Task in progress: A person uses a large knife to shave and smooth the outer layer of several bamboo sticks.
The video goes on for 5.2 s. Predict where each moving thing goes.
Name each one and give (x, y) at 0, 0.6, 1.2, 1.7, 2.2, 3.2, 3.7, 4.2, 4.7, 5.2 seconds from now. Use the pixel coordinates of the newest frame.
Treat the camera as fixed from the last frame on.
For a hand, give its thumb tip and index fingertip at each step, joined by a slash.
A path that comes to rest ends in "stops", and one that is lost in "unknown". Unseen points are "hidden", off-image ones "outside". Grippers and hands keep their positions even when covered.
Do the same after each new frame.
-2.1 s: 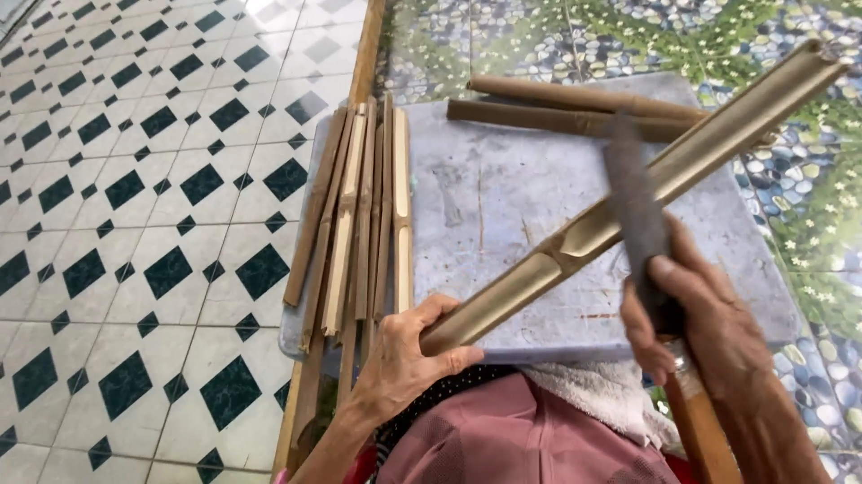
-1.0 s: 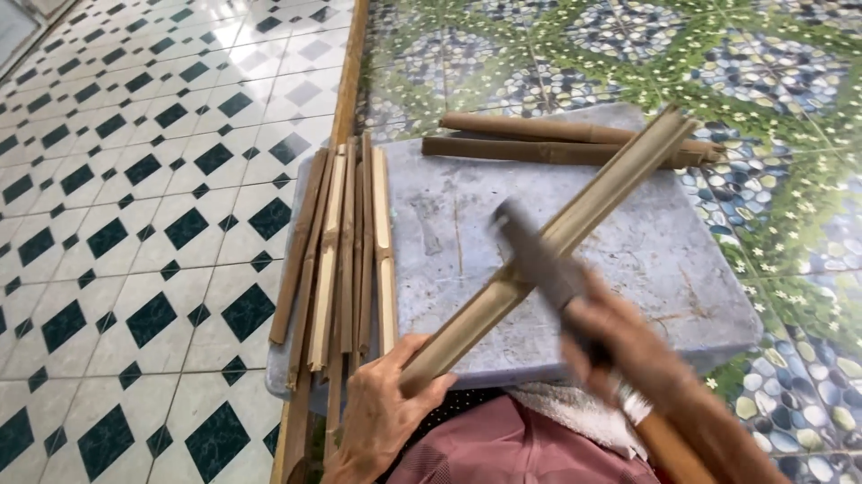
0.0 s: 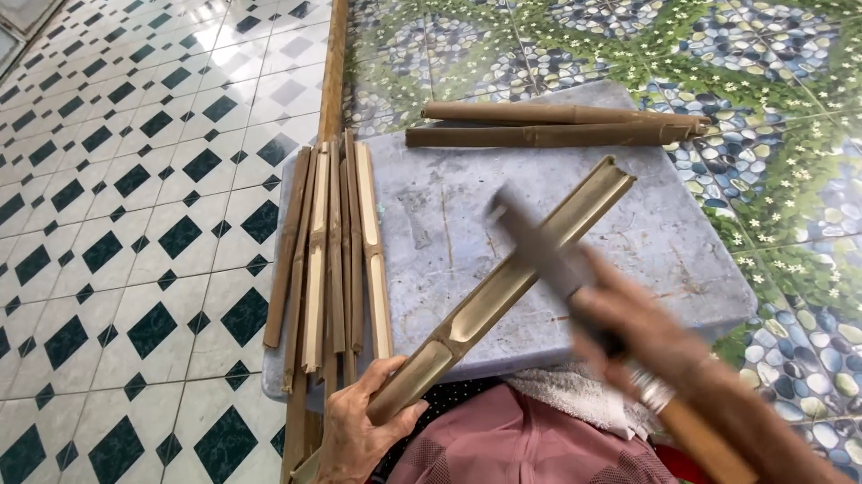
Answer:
large knife with wooden handle: (613, 347) (626, 311) (561, 413) (574, 382) (611, 343) (551, 372) (549, 399) (601, 344) (604, 375) (631, 347)
split half bamboo stick: (455, 339) (445, 362) (448, 322) (447, 328) (424, 327) (466, 301) (474, 301) (460, 326) (454, 349) (425, 340)
left hand: (427, 404)/(407, 360) (428, 416)/(419, 392) (426, 374)/(413, 359) (413, 373)/(405, 351) (359, 362)/(367, 346) (433, 364)/(418, 314) (422, 377)/(413, 326) (427, 392)/(412, 341) (432, 403)/(444, 360) (419, 385)/(410, 354)
right hand: (575, 299)/(555, 260) (614, 265)/(592, 221) (528, 361)/(502, 335) (542, 340)/(523, 333) (579, 299)/(560, 235) (515, 334)/(510, 269) (523, 354)/(509, 302) (566, 315)/(551, 267) (576, 333)/(555, 277) (610, 316)/(594, 266)

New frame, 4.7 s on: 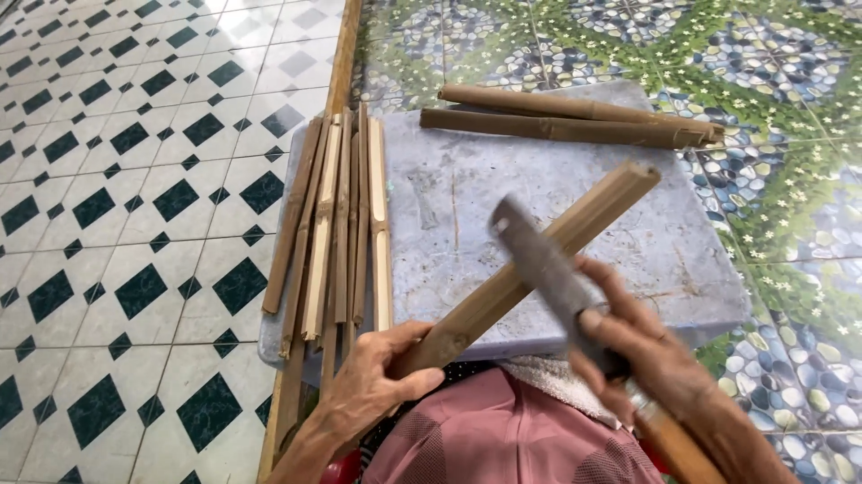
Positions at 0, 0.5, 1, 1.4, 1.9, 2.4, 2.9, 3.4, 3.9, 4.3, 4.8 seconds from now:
large knife with wooden handle: (610, 360) (637, 337) (648, 321) (559, 386) (650, 311) (595, 347) (558, 401) (571, 378) (645, 313) (555, 417) (554, 419)
split half bamboo stick: (461, 327) (431, 317) (439, 320) (449, 314) (422, 354) (431, 337) (439, 318) (454, 333) (494, 310) (502, 287) (530, 284)
left hand: (437, 375)/(449, 337) (422, 360)/(414, 329) (421, 346)/(421, 310) (433, 345)/(440, 328) (405, 376)/(421, 351) (426, 385)/(436, 324) (427, 381)/(427, 314) (439, 380)/(447, 323) (437, 389)/(456, 373) (433, 385)/(421, 387) (444, 391)/(430, 390)
right hand: (586, 318)/(568, 264) (620, 305)/(606, 257) (632, 272)/(609, 223) (544, 343)/(529, 302) (624, 267)/(603, 234) (565, 307)/(548, 255) (536, 352)/(519, 296) (551, 328)/(537, 279) (634, 273)/(619, 224) (531, 367)/(512, 348) (526, 375)/(505, 324)

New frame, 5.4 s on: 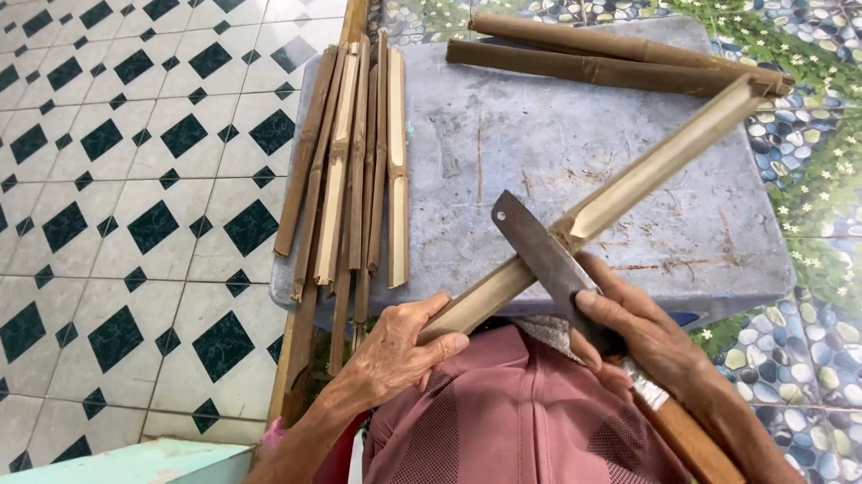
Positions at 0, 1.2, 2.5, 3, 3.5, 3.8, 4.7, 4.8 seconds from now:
large knife with wooden handle: (606, 343) (606, 339) (661, 302) (614, 316) (610, 277) (604, 279) (602, 271) (568, 288)
split half bamboo stick: (563, 235) (564, 225) (570, 242) (537, 243) (553, 249) (556, 261) (549, 256) (545, 253)
left hand: (471, 336)/(441, 337) (471, 334)/(455, 334) (471, 366)/(489, 342) (483, 341)/(503, 281) (506, 304)/(530, 281) (517, 315)/(535, 291) (513, 312)/(527, 294) (510, 312)/(527, 297)
right hand: (573, 310)/(560, 257) (588, 294)/(567, 258) (652, 248)/(637, 238) (599, 322)/(583, 285) (621, 287)/(588, 263) (606, 283)/(604, 265) (602, 278)/(608, 280) (592, 280)/(598, 280)

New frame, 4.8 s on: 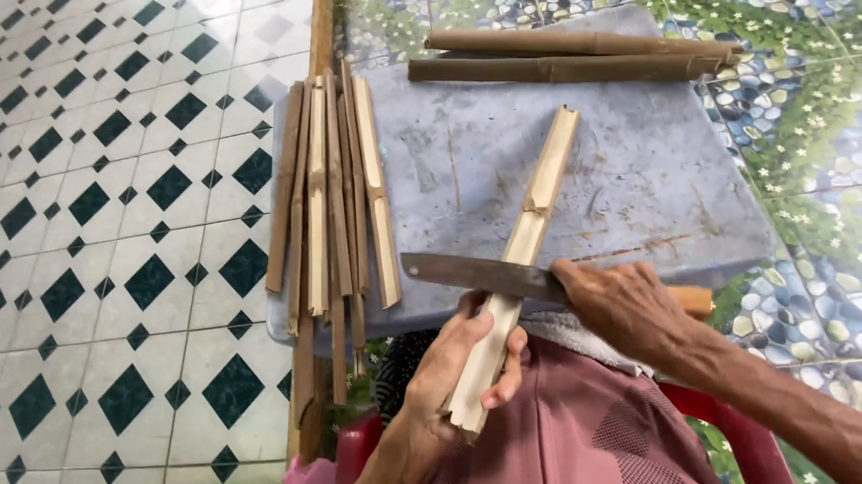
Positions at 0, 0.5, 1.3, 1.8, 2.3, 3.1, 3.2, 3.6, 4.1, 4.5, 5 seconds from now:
large knife with wooden handle: (555, 285) (549, 273) (581, 250) (587, 247) (578, 240) (578, 236) (564, 261) (604, 215) (691, 153) (717, 169) (669, 216)
split half bamboo stick: (520, 255) (514, 253) (521, 262) (522, 259) (520, 263) (514, 257) (511, 258) (513, 256) (486, 278) (498, 248) (486, 234)
left hand: (495, 319)/(511, 301) (491, 317)/(504, 298) (494, 318)/(509, 295) (492, 318)/(506, 305) (490, 320)/(506, 308) (485, 322)/(498, 300) (481, 317)/(490, 302) (480, 318)/(492, 302) (416, 381)/(440, 344) (437, 352)/(454, 316) (417, 370)/(434, 322)
right hand: (577, 273)/(583, 273) (612, 259)/(572, 239) (576, 256)/(585, 258) (585, 258)/(589, 260) (576, 256)/(587, 257) (580, 263)/(580, 250) (566, 258)/(577, 265) (594, 231)/(603, 238) (664, 160)/(680, 168) (703, 183)/(699, 173) (664, 227)/(672, 213)

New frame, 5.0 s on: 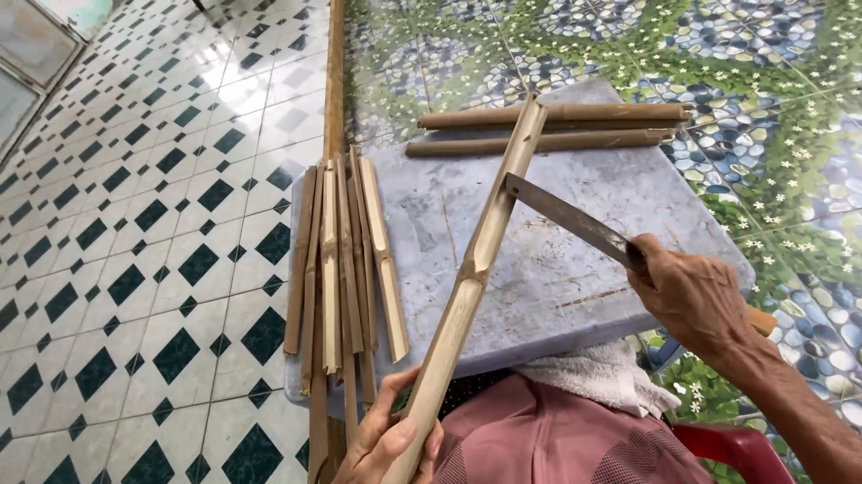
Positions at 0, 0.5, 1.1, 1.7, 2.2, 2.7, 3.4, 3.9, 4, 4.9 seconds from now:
large knife with wooden handle: (638, 257) (691, 234) (618, 253) (560, 217) (616, 331) (553, 395) (543, 419) (588, 352) (588, 358) (559, 413)
split half bamboo stick: (469, 285) (464, 285) (539, 316) (332, 192) (430, 310) (461, 336) (454, 351) (441, 381) (438, 385) (449, 356)
left hand: (413, 412)/(430, 368) (408, 420)/(424, 371) (360, 365)/(416, 336) (344, 226)/(359, 196) (425, 331)/(430, 328) (453, 370)/(458, 325) (453, 378)/(457, 334) (426, 412)/(432, 359) (419, 417)/(428, 365) (451, 401)/(447, 331)
right hand: (636, 267)/(640, 254) (662, 245)/(650, 241) (607, 273)/(594, 253) (550, 247)/(512, 225) (605, 348)/(592, 310) (520, 369)/(503, 335) (512, 386)/(492, 333) (558, 324)/(528, 281) (560, 321)/(529, 278) (522, 385)/(495, 352)

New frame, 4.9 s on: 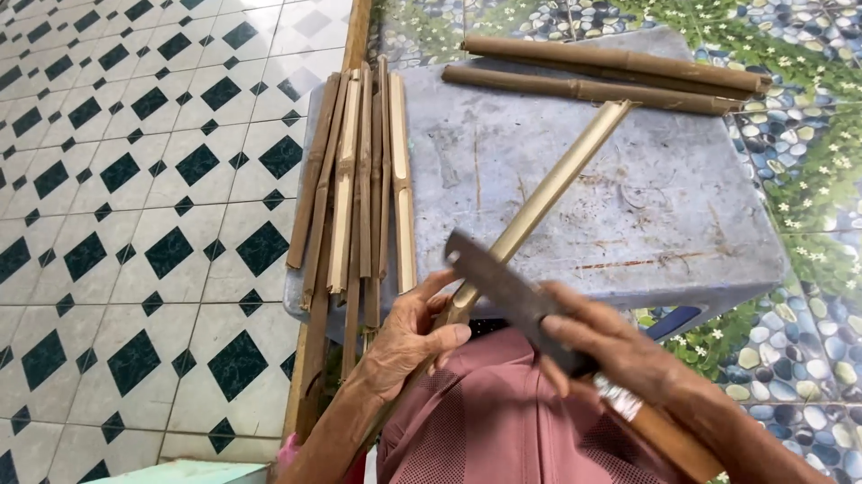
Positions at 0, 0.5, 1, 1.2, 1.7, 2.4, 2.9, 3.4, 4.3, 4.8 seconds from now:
large knife with wooden handle: (579, 363) (707, 261) (589, 350) (639, 309) (575, 348) (593, 357) (684, 286) (636, 323) (685, 294) (571, 364)
split half bamboo stick: (474, 289) (454, 312) (489, 300) (478, 306) (475, 258) (484, 294) (460, 310) (483, 290) (457, 317) (497, 271)
left hand: (470, 334)/(474, 265) (460, 355)/(451, 299) (483, 333)/(483, 318) (468, 341)/(473, 302) (458, 294)/(460, 246) (461, 329)/(473, 284) (431, 346)/(451, 290) (463, 334)/(461, 275) (444, 363)/(442, 318) (475, 313)/(459, 276)
right hand: (549, 330)/(520, 294) (686, 220)/(666, 211) (571, 316)/(564, 253) (622, 276)/(617, 217) (553, 308)/(533, 245) (571, 325)/(541, 278) (662, 257)/(639, 208) (612, 290)/(609, 233) (665, 258)/(651, 199) (542, 326)/(519, 262)

